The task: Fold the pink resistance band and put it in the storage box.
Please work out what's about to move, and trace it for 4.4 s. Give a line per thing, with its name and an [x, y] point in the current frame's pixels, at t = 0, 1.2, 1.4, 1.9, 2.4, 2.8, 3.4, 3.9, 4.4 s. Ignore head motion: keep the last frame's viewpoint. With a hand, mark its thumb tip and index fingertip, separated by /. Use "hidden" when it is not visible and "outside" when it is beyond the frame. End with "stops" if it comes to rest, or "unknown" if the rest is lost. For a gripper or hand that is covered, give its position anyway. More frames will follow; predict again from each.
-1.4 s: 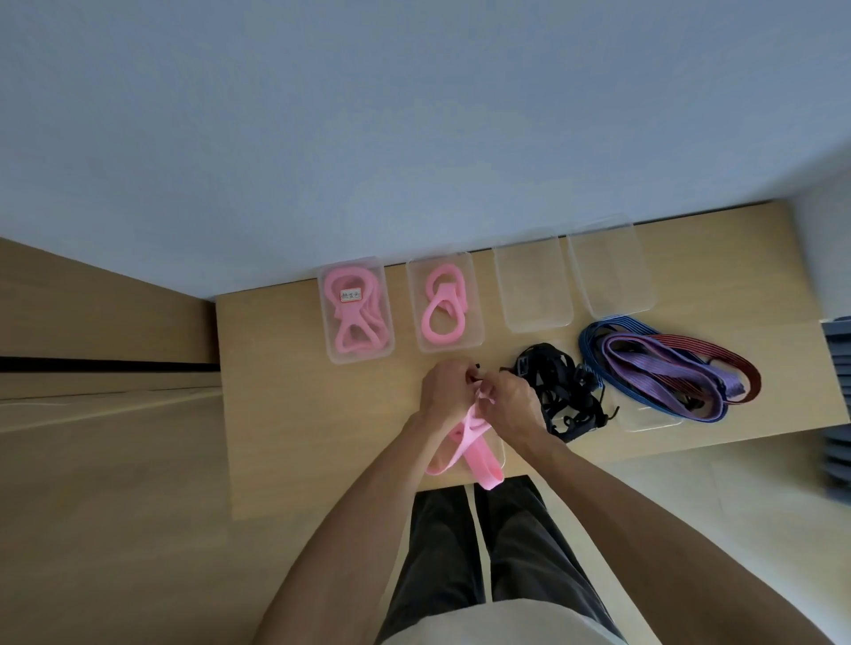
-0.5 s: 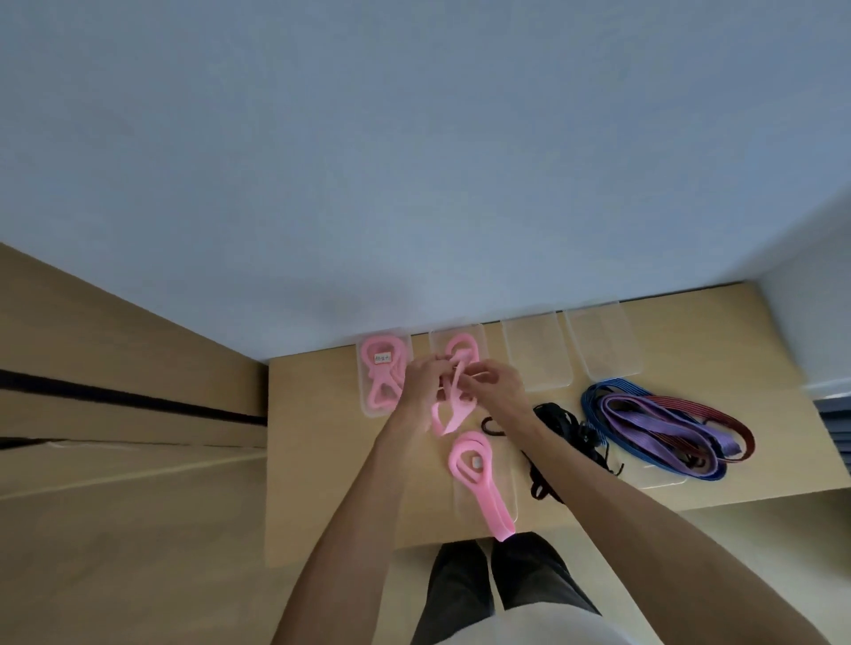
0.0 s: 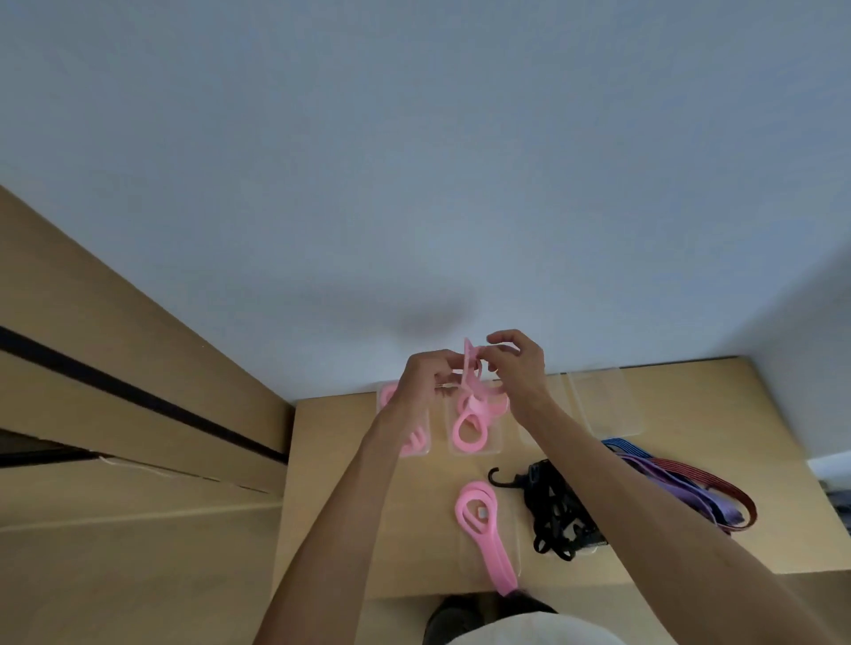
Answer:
pink resistance band: [475, 375] [444, 376] [450, 376] [449, 377] [440, 395] [439, 384] [448, 374] [448, 366] [455, 383]
left hand: [453, 374]/[476, 367] [418, 400]/[430, 392] [429, 395]/[427, 381] [440, 378]/[443, 371] [421, 384]/[421, 378] [428, 381]/[425, 385] [446, 375]/[455, 386] [425, 385]/[428, 378] [411, 404]/[423, 394]
right hand: [484, 356]/[486, 349] [483, 350]/[480, 363] [475, 349]/[474, 362] [476, 350]/[470, 365] [478, 409]/[468, 401] [452, 377]/[451, 368] [447, 356]/[446, 381] [490, 367]/[481, 373] [505, 364]/[495, 361]

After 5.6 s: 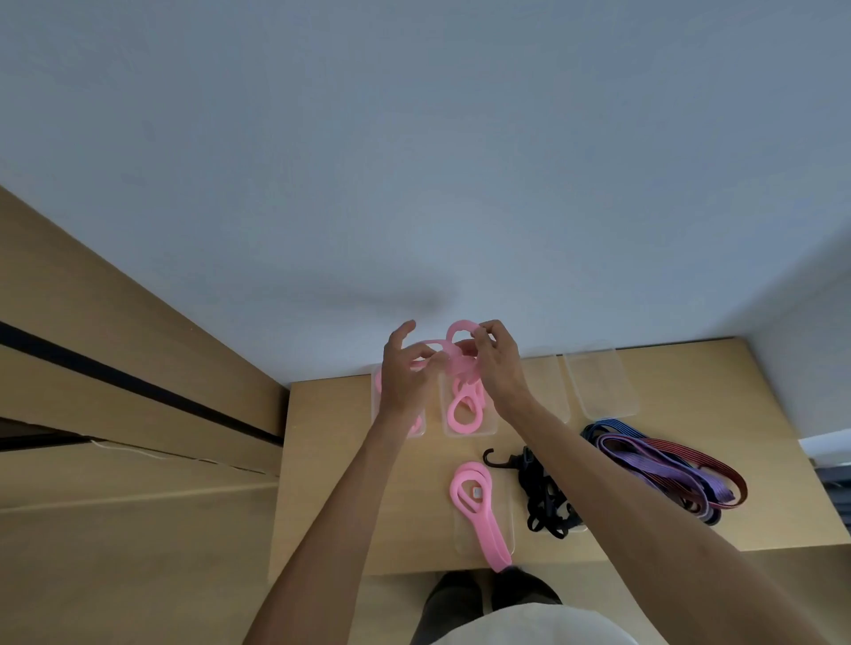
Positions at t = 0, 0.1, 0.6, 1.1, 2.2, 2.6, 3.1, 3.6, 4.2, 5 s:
pink resistance band: [453, 350] [452, 346] [455, 364] [451, 376] [464, 391] [461, 399] [460, 401] [464, 407] stops
pink resistance band: [480, 513] [480, 513] [480, 513] [480, 513] [480, 513] [480, 513] [480, 513] [480, 513] [481, 514] [472, 466]
left hand: [442, 351]/[430, 341] [452, 343]/[446, 337] [446, 353]/[430, 354] [448, 376]/[447, 384] [456, 387]/[453, 380] [441, 392]/[444, 388] [454, 410]/[453, 396] [438, 458]/[443, 462] [450, 470]/[460, 471] [465, 438]/[474, 441]
right hand: [478, 329]/[471, 341] [475, 333]/[468, 344] [474, 332]/[468, 340] [465, 339]/[462, 341] [471, 389]/[471, 376] [473, 408]/[473, 397] [470, 419]/[465, 415] [497, 458]/[493, 461] [480, 485]/[486, 479] [488, 441]/[491, 440]

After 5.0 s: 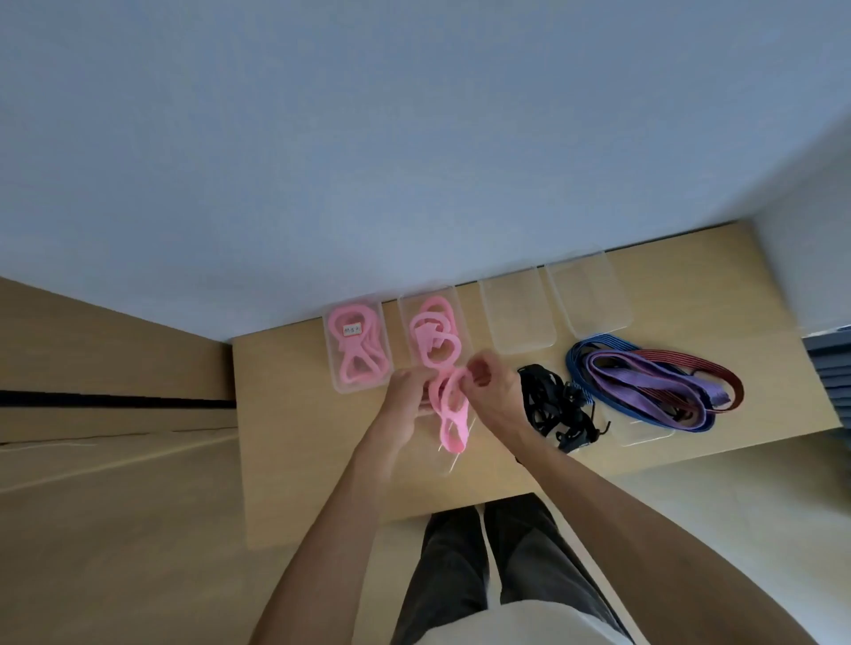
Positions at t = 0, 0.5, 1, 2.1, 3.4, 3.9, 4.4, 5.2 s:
pink resistance band: [451, 410] [444, 347] [418, 329] [385, 332] [378, 319] [372, 318] [356, 317] [384, 303]
left hand: [440, 381]/[451, 383] [404, 323]/[423, 328] [377, 305]/[395, 305] [376, 320]/[374, 310] [374, 329]/[391, 323] [320, 312]/[333, 304] [339, 305]/[351, 317] [356, 313]/[363, 297]
right hand: [466, 380]/[470, 378] [456, 313]/[446, 307] [430, 286]/[417, 282] [383, 292]/[398, 323] [425, 272]/[415, 296] [436, 332]/[431, 330] [397, 320]/[391, 320] [413, 274]/[413, 287]

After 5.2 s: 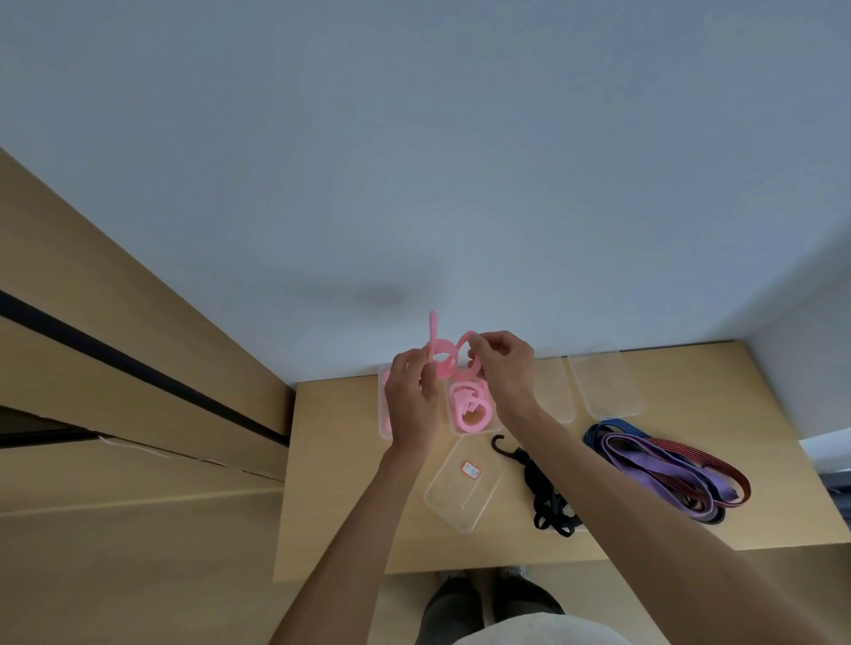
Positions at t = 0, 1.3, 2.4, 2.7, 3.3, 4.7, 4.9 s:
pink resistance band: [448, 354] [476, 365] [476, 368] [473, 378] [474, 406] [466, 385] [466, 386]
left hand: [426, 359]/[432, 349] [458, 392]/[463, 394] [476, 395]/[469, 378] [474, 380]/[470, 381] [458, 402]/[460, 398] [454, 389]/[455, 383] [454, 390]/[458, 388]
right hand: [472, 336]/[470, 345] [502, 353]/[496, 366] [497, 346]/[491, 355] [474, 356]/[487, 334] [484, 395]/[480, 378] [479, 385]/[474, 376] [477, 385]/[468, 384]

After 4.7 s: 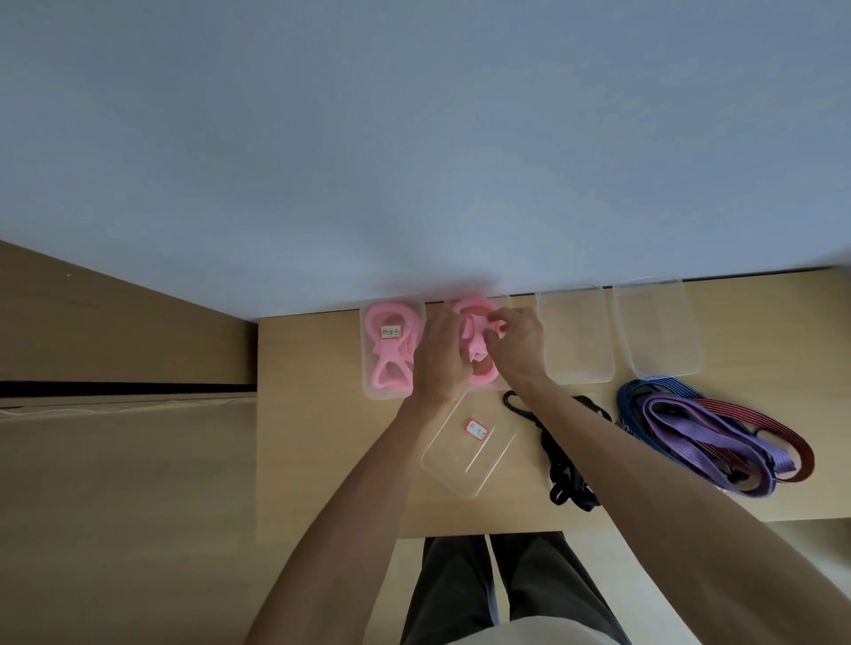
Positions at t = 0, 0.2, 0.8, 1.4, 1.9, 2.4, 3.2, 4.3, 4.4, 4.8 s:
pink resistance band: [476, 335] [476, 336] [475, 347] [478, 355] stops
clear lid with label: [469, 447] [469, 447] [469, 447] [469, 447] [473, 460] [492, 465] [490, 474] [483, 363] [485, 360] [482, 354]
left hand: [460, 343]/[461, 333] [460, 344]/[465, 337] [463, 375]/[467, 369] [438, 372]/[446, 379] [448, 439]/[455, 433] [452, 440]/[457, 425] [451, 446]/[456, 435] [436, 361]/[444, 357] [439, 356]/[450, 352] [434, 355]/[445, 357]
right hand: [494, 334]/[487, 322] [491, 337]/[479, 335] [476, 381]/[481, 362] [525, 372]/[511, 359] [512, 439]/[516, 439] [523, 441]/[529, 443] [512, 459]/[524, 466] [524, 353]/[520, 349] [525, 352]/[522, 345] [520, 347]/[515, 341]

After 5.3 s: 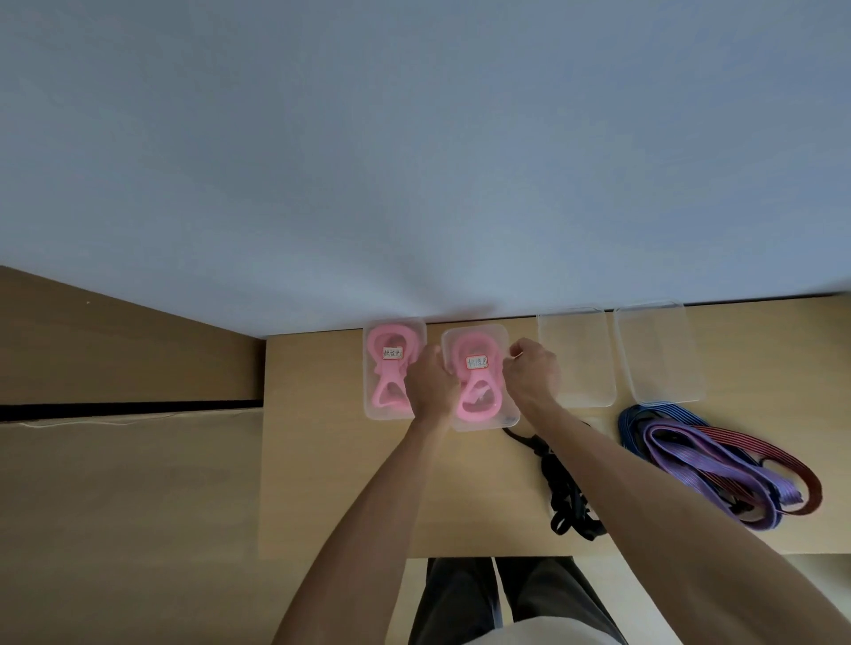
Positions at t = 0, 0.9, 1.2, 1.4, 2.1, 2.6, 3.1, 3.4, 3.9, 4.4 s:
pink resistance band: [479, 376] [479, 376] [477, 380] [483, 381] [485, 364] [485, 364] [485, 364] [476, 366] [465, 370] [456, 364]
clear lid with label: [480, 376] [479, 382] [479, 384] [486, 388] [486, 366] [485, 361] [483, 365] [482, 366] [467, 370] [458, 365]
clear storage box: [480, 376] [478, 382] [478, 382] [485, 385] [486, 368] [486, 366] [483, 370] [481, 369] [469, 371] [462, 366]
left hand: [440, 374]/[447, 366] [449, 416]/[448, 412] [448, 440]/[449, 442] [443, 438]/[441, 439] [486, 379]/[461, 332] [488, 378]/[463, 341] [484, 380]/[464, 346] [444, 375]/[440, 343] [413, 394]/[403, 358] [407, 391]/[400, 355]
right hand: [517, 364]/[512, 357] [520, 407]/[515, 398] [522, 435]/[516, 434] [512, 436]/[516, 435] [501, 380]/[500, 349] [492, 371]/[501, 344] [487, 378]/[495, 348] [487, 395]/[486, 355] [465, 396]/[473, 356] [458, 391]/[465, 352]

